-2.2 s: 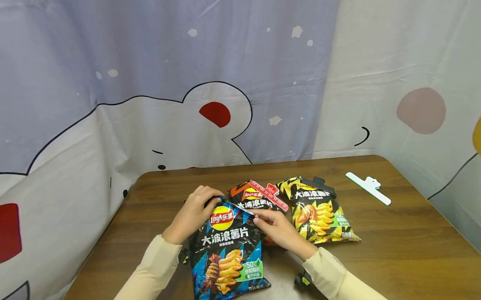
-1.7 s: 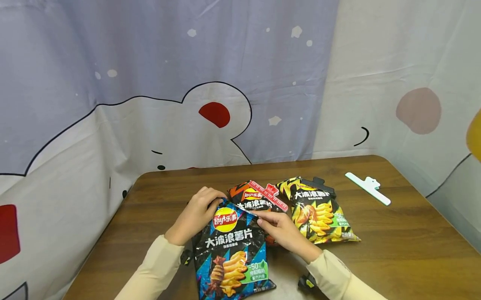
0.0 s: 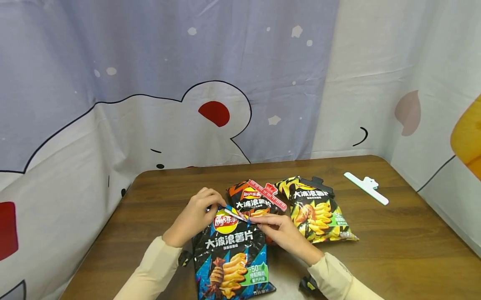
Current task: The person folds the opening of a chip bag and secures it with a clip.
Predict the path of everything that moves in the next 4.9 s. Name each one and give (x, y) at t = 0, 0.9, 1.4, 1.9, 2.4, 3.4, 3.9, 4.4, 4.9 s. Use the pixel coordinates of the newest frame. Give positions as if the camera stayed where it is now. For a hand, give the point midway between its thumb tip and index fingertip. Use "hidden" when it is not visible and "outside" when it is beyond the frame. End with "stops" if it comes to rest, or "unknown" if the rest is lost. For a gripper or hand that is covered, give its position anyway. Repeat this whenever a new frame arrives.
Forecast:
right hand: (252, 221) (251, 224) (252, 223) (252, 221) (252, 222) (255, 224) (257, 218) (265, 208) (278, 197)

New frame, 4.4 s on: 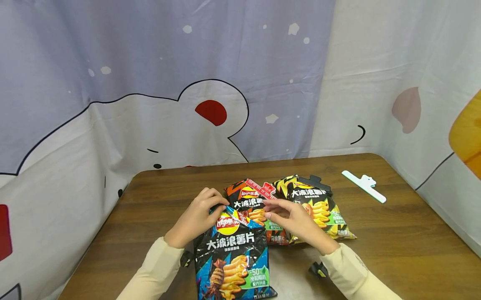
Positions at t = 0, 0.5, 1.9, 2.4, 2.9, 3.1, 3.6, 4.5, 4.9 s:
right hand: (263, 208) (275, 197) (328, 171) (341, 171) (351, 171) (355, 171) (360, 171) (365, 176) (366, 178)

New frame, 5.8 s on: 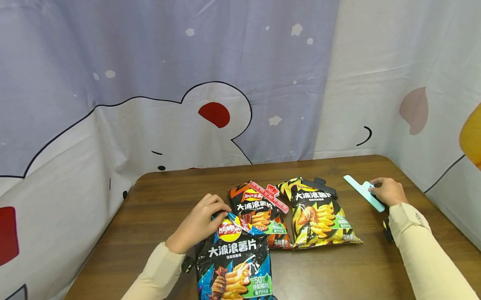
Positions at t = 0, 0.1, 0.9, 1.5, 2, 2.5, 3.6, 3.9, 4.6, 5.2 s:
light blue bag clip: (365, 193) (365, 193) (365, 194) (366, 195) (366, 195) (367, 194) (346, 182) (337, 182) (316, 185) (299, 194)
right hand: (368, 186) (368, 186) (368, 187) (368, 186) (371, 185) (371, 184) (349, 171) (339, 170) (318, 173) (302, 180)

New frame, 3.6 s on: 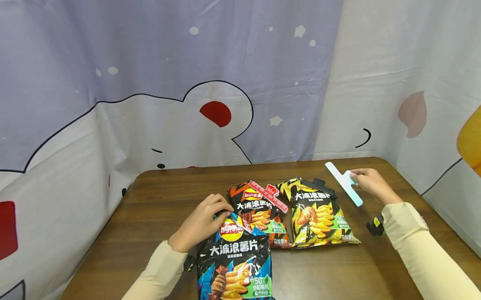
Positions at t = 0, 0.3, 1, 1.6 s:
light blue bag clip: (345, 182) (336, 182) (316, 186) (300, 193)
right hand: (348, 172) (338, 171) (317, 173) (302, 180)

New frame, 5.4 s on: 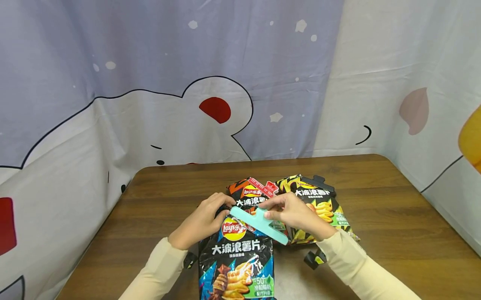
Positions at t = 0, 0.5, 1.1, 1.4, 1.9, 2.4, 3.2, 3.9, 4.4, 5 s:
light blue bag clip: (259, 223) (260, 221) (259, 222) (258, 223) (255, 224) (254, 224) (255, 227) (253, 229) (250, 228) (247, 229)
right hand: (261, 211) (262, 209) (261, 210) (260, 211) (257, 212) (255, 212) (255, 212) (252, 213) (250, 213) (248, 216)

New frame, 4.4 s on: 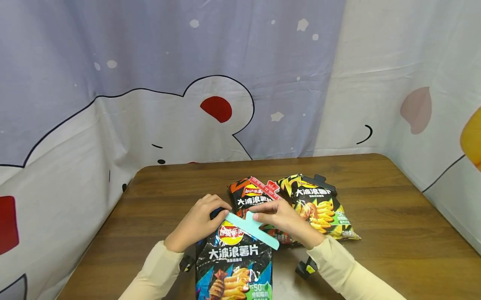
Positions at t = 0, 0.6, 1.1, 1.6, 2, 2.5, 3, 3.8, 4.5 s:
blue and black chip bag: (232, 265) (230, 264) (228, 265) (223, 265) (218, 259) (213, 247) (210, 236) (203, 222) (198, 217)
light blue bag clip: (251, 227) (248, 228) (245, 228) (238, 227) (233, 222) (227, 212) (224, 201) (218, 194) (214, 189)
left hand: (230, 211) (228, 212) (226, 212) (219, 211) (209, 205) (196, 197) (185, 191) (180, 189) (178, 185)
right hand: (251, 212) (249, 215) (247, 221) (242, 221) (238, 216) (233, 207) (231, 197) (224, 188) (221, 185)

